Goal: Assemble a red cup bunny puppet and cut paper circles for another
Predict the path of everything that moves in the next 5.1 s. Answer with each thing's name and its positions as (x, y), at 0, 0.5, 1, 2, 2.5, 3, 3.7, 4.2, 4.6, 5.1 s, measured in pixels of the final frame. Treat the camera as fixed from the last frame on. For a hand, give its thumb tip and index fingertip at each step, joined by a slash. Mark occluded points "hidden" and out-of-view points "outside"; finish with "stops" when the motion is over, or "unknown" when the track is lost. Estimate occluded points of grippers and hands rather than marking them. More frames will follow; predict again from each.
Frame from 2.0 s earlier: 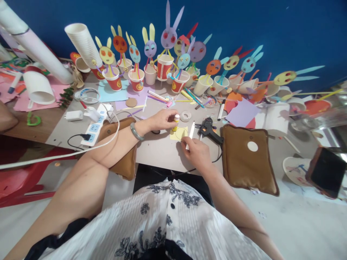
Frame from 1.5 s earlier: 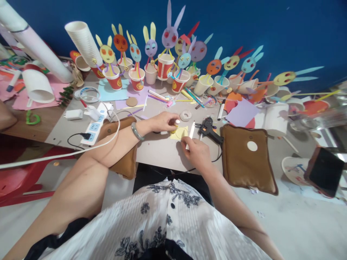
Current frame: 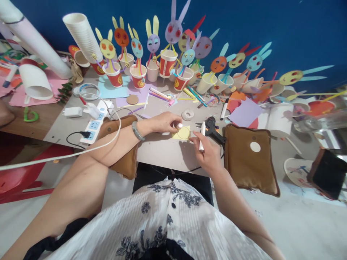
white pen: (202, 136) (193, 151) (178, 150) (183, 147) (183, 147) (178, 146) (178, 146) (182, 146) (186, 143) (185, 143)
right hand: (195, 142)/(191, 133) (189, 149)/(185, 146) (177, 152)/(173, 150) (180, 147)/(175, 143) (180, 147)/(176, 143) (177, 146)/(172, 142) (176, 146)/(171, 142) (181, 147)/(175, 143) (185, 144)/(179, 139) (184, 145)/(178, 139)

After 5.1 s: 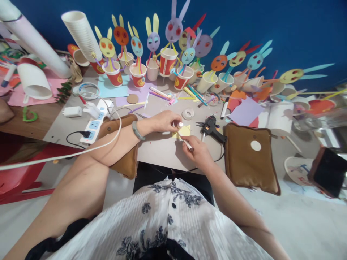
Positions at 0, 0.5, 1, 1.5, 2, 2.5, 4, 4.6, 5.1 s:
white pen: (185, 142) (197, 138) (195, 128) (195, 128) (198, 117) (178, 108) (178, 108) (187, 115) (198, 130)
right hand: (184, 144)/(179, 139) (193, 138)/(191, 135) (189, 128)/(189, 127) (188, 128)/(188, 129) (191, 118)/(192, 119) (172, 113)/(181, 119) (174, 113)/(180, 119) (179, 118)/(185, 125) (193, 130)/(189, 127)

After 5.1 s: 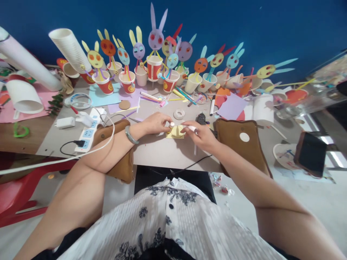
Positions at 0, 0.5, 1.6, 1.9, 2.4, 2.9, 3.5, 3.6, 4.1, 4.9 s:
white pen: (189, 128) (181, 134) (180, 134) (181, 134) (181, 134) (185, 132) (184, 123) stops
left hand: (170, 129)/(171, 127) (170, 123)/(169, 121) (171, 130)/(171, 127) (173, 132)/(172, 128) (175, 133)/(172, 129) (175, 134)/(172, 130) (168, 129)/(174, 129) (167, 128)/(175, 128) (164, 128)/(168, 129) (162, 129)/(166, 131)
right hand: (184, 129)/(180, 126) (185, 142)/(176, 137) (186, 142)/(176, 136) (185, 141)/(176, 136) (187, 143)/(176, 135) (178, 137)/(178, 129) (173, 129)/(179, 120) stops

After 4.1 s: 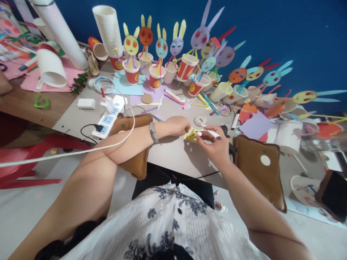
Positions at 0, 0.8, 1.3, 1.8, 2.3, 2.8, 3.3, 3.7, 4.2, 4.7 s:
left hand: (183, 131)/(186, 133) (181, 132)/(184, 135) (181, 132)/(184, 135) (181, 132)/(184, 135) (181, 133)/(184, 135) (181, 132)/(184, 135) (181, 132)/(184, 134) (181, 132)/(184, 135) (183, 134)/(185, 135) (193, 139)/(191, 135)

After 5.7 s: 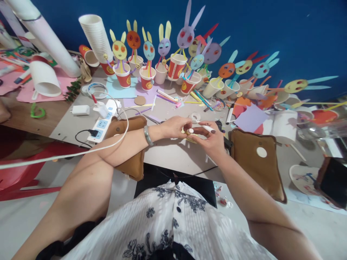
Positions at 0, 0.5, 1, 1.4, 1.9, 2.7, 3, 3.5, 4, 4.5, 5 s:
white pen: (203, 128) (202, 144) (200, 146) (197, 146) (193, 150) (182, 149) (184, 151) (203, 146) (199, 116) (187, 113) (185, 114)
right hand: (189, 135)/(198, 124) (197, 142)/(194, 138) (194, 144)/(192, 142) (193, 144)/(190, 142) (189, 149)/(187, 146) (182, 147)/(179, 145) (185, 150)/(180, 147) (199, 144)/(197, 141) (193, 114)/(197, 120) (180, 118)/(186, 123) (179, 119)/(184, 123)

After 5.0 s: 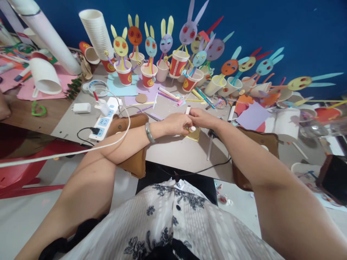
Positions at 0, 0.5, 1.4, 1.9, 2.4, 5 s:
white pen: (187, 112) (193, 112) (224, 116) (206, 128) (203, 127) hidden
yellow glue stick with white cap: (192, 129) (192, 130) (192, 125) (183, 108) (178, 108) (187, 116)
left hand: (187, 132)/(190, 130) (187, 133)/(190, 130) (188, 130)/(188, 127) (184, 113)/(186, 109) (181, 112)/(181, 109) (184, 121)/(184, 121)
right hand: (181, 117)/(186, 121) (185, 116)/(190, 122) (223, 113)/(217, 116) (202, 138)/(195, 128) (198, 138)/(192, 132) unknown

